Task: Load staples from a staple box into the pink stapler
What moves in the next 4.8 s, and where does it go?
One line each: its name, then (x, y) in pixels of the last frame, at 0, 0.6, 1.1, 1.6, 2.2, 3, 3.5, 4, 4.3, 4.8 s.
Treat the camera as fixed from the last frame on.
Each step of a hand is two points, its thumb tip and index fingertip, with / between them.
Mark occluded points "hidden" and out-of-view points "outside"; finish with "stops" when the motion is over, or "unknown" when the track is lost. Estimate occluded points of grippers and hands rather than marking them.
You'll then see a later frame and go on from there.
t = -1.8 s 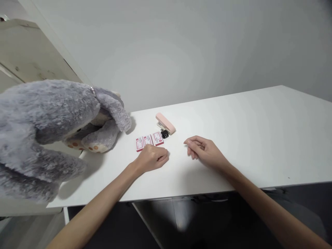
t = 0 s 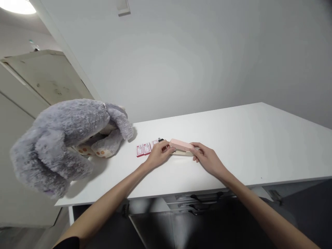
pink stapler: (182, 147) (185, 150) (186, 151) (187, 151) (189, 150) (198, 152) (199, 153) (198, 152) stops
red and white staple box: (155, 143) (155, 143) (155, 143) (155, 143) (155, 143) (155, 143) (159, 146) (157, 149) (162, 156) (172, 162)
left hand: (175, 148)/(173, 152) (181, 154)/(174, 157) (184, 157)/(177, 158) (185, 158)/(176, 159) (186, 160)/(186, 157) (185, 160)/(184, 157) (167, 147)/(165, 144) (161, 154)/(156, 142) (166, 164)/(158, 149) (179, 174)/(169, 152)
right hand: (191, 148)/(189, 147) (184, 154)/(186, 147) (185, 155)/(184, 151) (185, 154)/(184, 151) (186, 153)/(185, 149) (209, 150)/(212, 145) (211, 152)/(214, 145) (209, 153)/(210, 147) (214, 151)/(214, 146) (178, 164)/(176, 162)

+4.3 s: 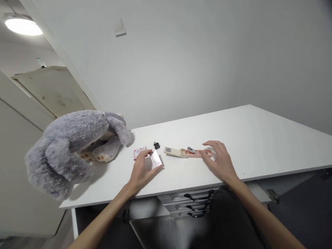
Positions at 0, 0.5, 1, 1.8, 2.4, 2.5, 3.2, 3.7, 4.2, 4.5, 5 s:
red and white staple box: (156, 159) (165, 164) (166, 163) (164, 165) (171, 161) (172, 160) (174, 160) (174, 160) (172, 166) (162, 156) (151, 159)
left hand: (160, 166)/(152, 152) (171, 175)/(161, 155) (167, 168)/(164, 154) (168, 173)/(161, 162) (166, 168)/(167, 158) (166, 168)/(168, 159) (169, 170)/(166, 158) (165, 165)/(164, 166) (170, 173)/(168, 173) (157, 161)/(157, 168) (150, 163)/(143, 166)
right hand: (202, 152)/(202, 148) (170, 165)/(169, 164) (170, 166)/(168, 163) (171, 165)/(171, 164) (178, 158)/(178, 158) (179, 157)/(178, 157) (179, 157)/(179, 158) (180, 155)/(182, 153) (176, 160)/(174, 159) (177, 160)/(175, 158) (172, 174)/(170, 170)

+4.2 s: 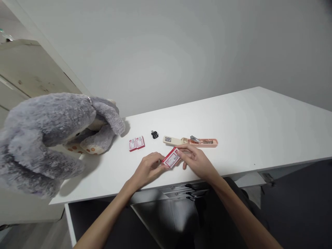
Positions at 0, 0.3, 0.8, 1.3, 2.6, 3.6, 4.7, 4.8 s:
pink stapler: (190, 142) (190, 142) (190, 142) (190, 142) (187, 139) (187, 140) (188, 136) (188, 135)
red and white staple box: (172, 158) (159, 147) (147, 150) hidden (147, 146) stops
small strip of metal staples: (173, 163) (173, 163) (173, 163) (178, 159) (194, 137) (193, 137) hidden hidden
left hand: (170, 166)/(167, 165) (155, 153)/(154, 160) (146, 155)/(138, 158) (162, 148)/(158, 147) (179, 146)/(175, 140) (179, 146)/(176, 140) (176, 143)/(175, 139) (177, 144)/(175, 140)
right hand: (176, 152)/(174, 150) (177, 151)/(174, 149) (171, 166)/(169, 161) (175, 155)/(175, 157) (197, 136)/(194, 137) (196, 137)/(193, 138) (211, 127)/(211, 126) (210, 126)/(211, 124)

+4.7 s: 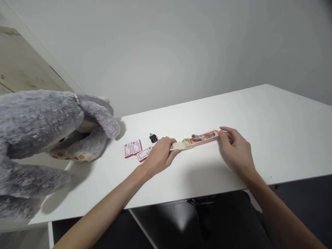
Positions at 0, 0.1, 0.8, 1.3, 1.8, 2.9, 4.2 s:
pink stapler: (193, 142) (193, 141) (193, 146) (190, 150) (188, 146) (152, 134) (151, 138)
red and white staple box: (145, 154) (145, 154) (145, 154) (145, 154) (145, 154) (146, 159) (140, 160)
left hand: (179, 150)/(177, 145) (180, 151)/(177, 146) (187, 161)/(186, 151) (188, 162)/(181, 154) (177, 154)/(172, 142) (146, 172)/(150, 158) (114, 179)/(98, 188)
right hand: (220, 131)/(219, 129) (219, 131)/(219, 127) (198, 147)/(196, 141) (195, 152)/(190, 144) (192, 149)/(187, 139) (159, 147)/(156, 127) (196, 146)/(199, 136)

